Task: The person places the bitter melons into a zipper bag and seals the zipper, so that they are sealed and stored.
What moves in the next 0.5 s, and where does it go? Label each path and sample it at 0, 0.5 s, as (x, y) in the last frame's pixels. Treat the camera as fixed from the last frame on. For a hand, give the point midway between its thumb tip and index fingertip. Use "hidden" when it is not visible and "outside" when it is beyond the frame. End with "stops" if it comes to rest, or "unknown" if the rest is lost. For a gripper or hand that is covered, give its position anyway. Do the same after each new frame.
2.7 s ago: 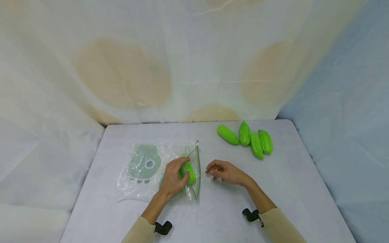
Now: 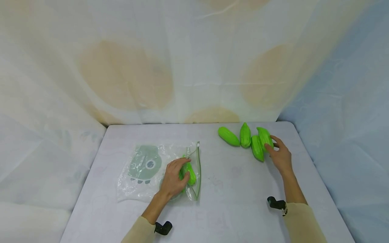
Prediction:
green bitter melon: (266, 139) (252, 139)
right hand: (269, 139) (256, 140)

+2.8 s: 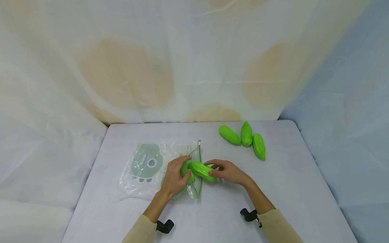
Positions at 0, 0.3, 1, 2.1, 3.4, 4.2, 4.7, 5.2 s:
green bitter melon: (187, 171) (186, 171) (184, 170) (181, 169) (179, 169) (172, 166) stops
green bitter melon: (202, 171) (201, 171) (200, 168) (198, 168) (195, 170) (190, 166) stops
right hand: (208, 169) (205, 169) (205, 166) (202, 166) (205, 174) (199, 173) stops

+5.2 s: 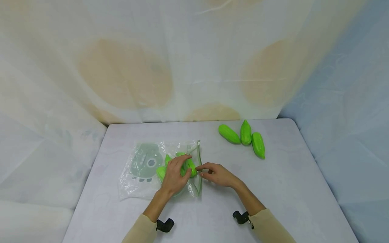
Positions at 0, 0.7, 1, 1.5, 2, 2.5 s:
right hand: (199, 172) (206, 167) (210, 165) (219, 159) (229, 153) (243, 147)

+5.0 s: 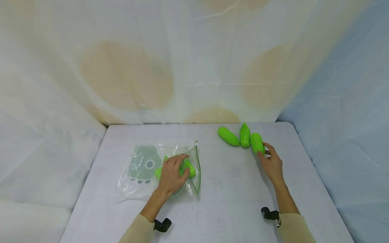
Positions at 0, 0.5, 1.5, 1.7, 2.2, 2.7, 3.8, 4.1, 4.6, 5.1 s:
green bitter melon: (170, 168) (170, 168) (170, 168) (170, 168) (170, 168) (170, 168) (168, 168) (166, 167) (164, 169) (162, 169)
green bitter melon: (187, 166) (187, 166) (187, 166) (187, 166) (187, 166) (187, 166) (184, 164) (181, 164) (178, 165) (178, 165)
green bitter melon: (257, 145) (250, 143) (231, 155) (226, 157) (216, 162) (211, 164) (204, 168) (200, 169) stops
green bitter melon: (162, 178) (162, 178) (162, 178) (162, 178) (162, 178) (162, 178) (161, 179) (158, 179) (156, 180) (154, 180)
right hand: (262, 146) (256, 147) (238, 157) (234, 160) (224, 164) (218, 166) (212, 170) (209, 170) stops

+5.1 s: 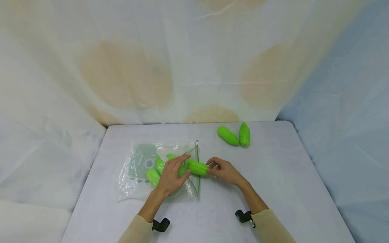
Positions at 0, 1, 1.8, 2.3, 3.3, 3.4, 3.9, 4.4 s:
green bitter melon: (198, 168) (193, 169) (190, 164) (190, 164) (186, 161) stops
right hand: (207, 168) (203, 173) (202, 173) (205, 172) (199, 173) (199, 173) (201, 172) (212, 163)

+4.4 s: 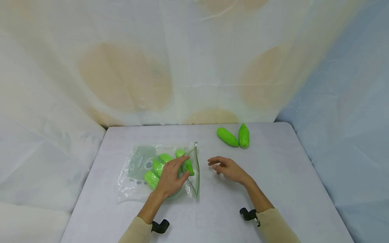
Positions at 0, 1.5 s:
right hand: (212, 164) (246, 140)

